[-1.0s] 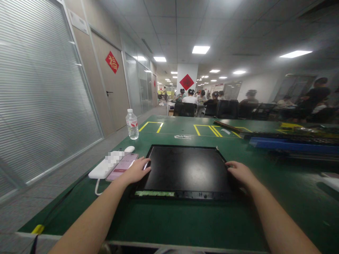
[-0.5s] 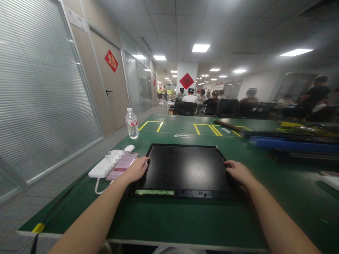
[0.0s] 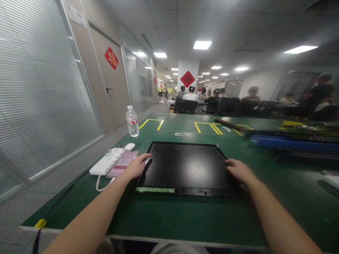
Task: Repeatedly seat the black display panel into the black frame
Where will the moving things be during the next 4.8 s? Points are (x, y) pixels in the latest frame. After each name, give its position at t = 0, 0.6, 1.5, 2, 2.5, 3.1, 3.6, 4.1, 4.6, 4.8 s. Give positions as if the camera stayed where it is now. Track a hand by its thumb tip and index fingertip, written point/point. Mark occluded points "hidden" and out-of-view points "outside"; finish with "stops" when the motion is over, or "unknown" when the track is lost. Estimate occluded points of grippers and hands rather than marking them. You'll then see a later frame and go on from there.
black display panel: (186, 164) (184, 162) (184, 161) (184, 161) (184, 160) (185, 156) (187, 150) (210, 149) (246, 145) (251, 147)
left hand: (145, 162)/(151, 156) (148, 159)/(149, 150) (154, 161)/(150, 151) (153, 161)/(152, 151) (152, 158)/(151, 149) (154, 155)/(154, 143) (147, 150)/(147, 140) (153, 156)/(152, 149) (155, 168)/(155, 158) (155, 167)/(155, 158)
right hand: (228, 167)/(224, 163) (229, 167)/(225, 163) (229, 167)/(225, 163) (229, 167)/(225, 162) (229, 167)/(225, 163) (227, 161)/(227, 159) (232, 153)/(231, 150) (244, 153)/(248, 153) (253, 153)/(259, 153) (255, 154)/(261, 153)

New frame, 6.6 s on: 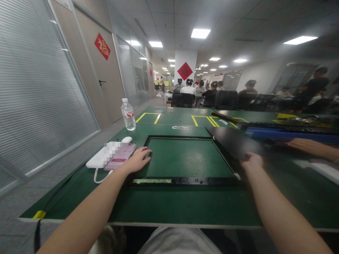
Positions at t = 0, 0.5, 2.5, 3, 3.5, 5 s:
black display panel: (242, 144) (241, 144) hidden (209, 140) (194, 145) (178, 148)
left hand: (150, 158)/(152, 153) (150, 158)/(152, 153) (153, 159)/(153, 153) (145, 141)/(146, 140) (146, 143)/(149, 142) (141, 142)/(141, 137)

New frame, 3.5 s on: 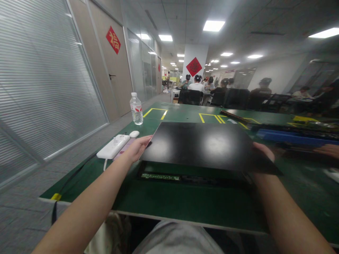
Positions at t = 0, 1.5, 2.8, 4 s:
black display panel: (201, 143) (184, 145) (187, 148) (188, 149)
left hand: (153, 138)/(156, 137) (149, 137)/(149, 132) (155, 142)/(155, 137) (157, 144)/(155, 139)
right hand: (252, 145)/(251, 142) (236, 150)/(233, 148) (236, 153)/(234, 151) (236, 155)/(234, 153)

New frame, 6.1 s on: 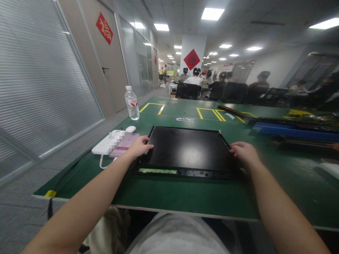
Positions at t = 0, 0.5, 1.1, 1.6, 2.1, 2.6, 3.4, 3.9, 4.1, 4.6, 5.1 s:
left hand: (154, 146)/(154, 144) (152, 144)/(153, 145) (146, 146)/(153, 144) (147, 146)/(153, 145) (153, 150)/(155, 140) (150, 167)/(161, 147) (150, 166)/(162, 147) (149, 166)/(162, 148) (155, 158)/(159, 145) (147, 146)/(156, 143) (145, 148)/(156, 146)
right hand: (233, 148)/(231, 146) (233, 148)/(231, 146) (232, 148)/(230, 147) (233, 148)/(230, 147) (232, 148)/(229, 147) (228, 150)/(222, 142) (228, 151)/(220, 146) (228, 151)/(220, 147) (229, 148)/(224, 145) (231, 155)/(226, 151) (230, 156)/(226, 151)

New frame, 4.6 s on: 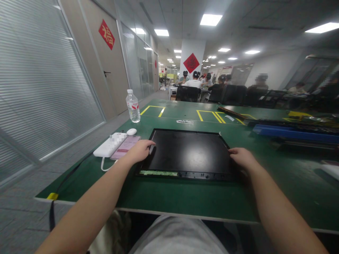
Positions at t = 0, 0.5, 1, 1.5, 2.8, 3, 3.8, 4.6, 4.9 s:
left hand: (148, 149)/(157, 145) (146, 151)/(157, 148) (145, 152)/(153, 152) (147, 151)/(154, 151) (145, 151)/(155, 149) (146, 151)/(156, 145) (145, 151)/(156, 144) (152, 144)/(151, 136) (155, 141)/(151, 135)

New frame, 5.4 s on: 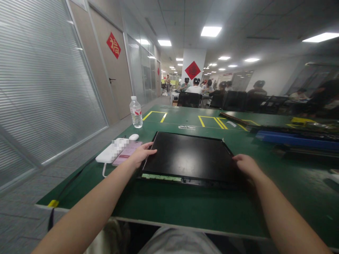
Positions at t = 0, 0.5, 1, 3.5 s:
black display panel: (189, 154) (188, 153) (188, 151) (260, 144)
left hand: (159, 152)/(156, 143) (158, 149)/(156, 139) (158, 147)/(158, 138) (158, 159)/(164, 155)
right hand: (239, 164)/(231, 160) (237, 164)/(231, 161) (236, 164)/(231, 161) (267, 150)/(272, 149)

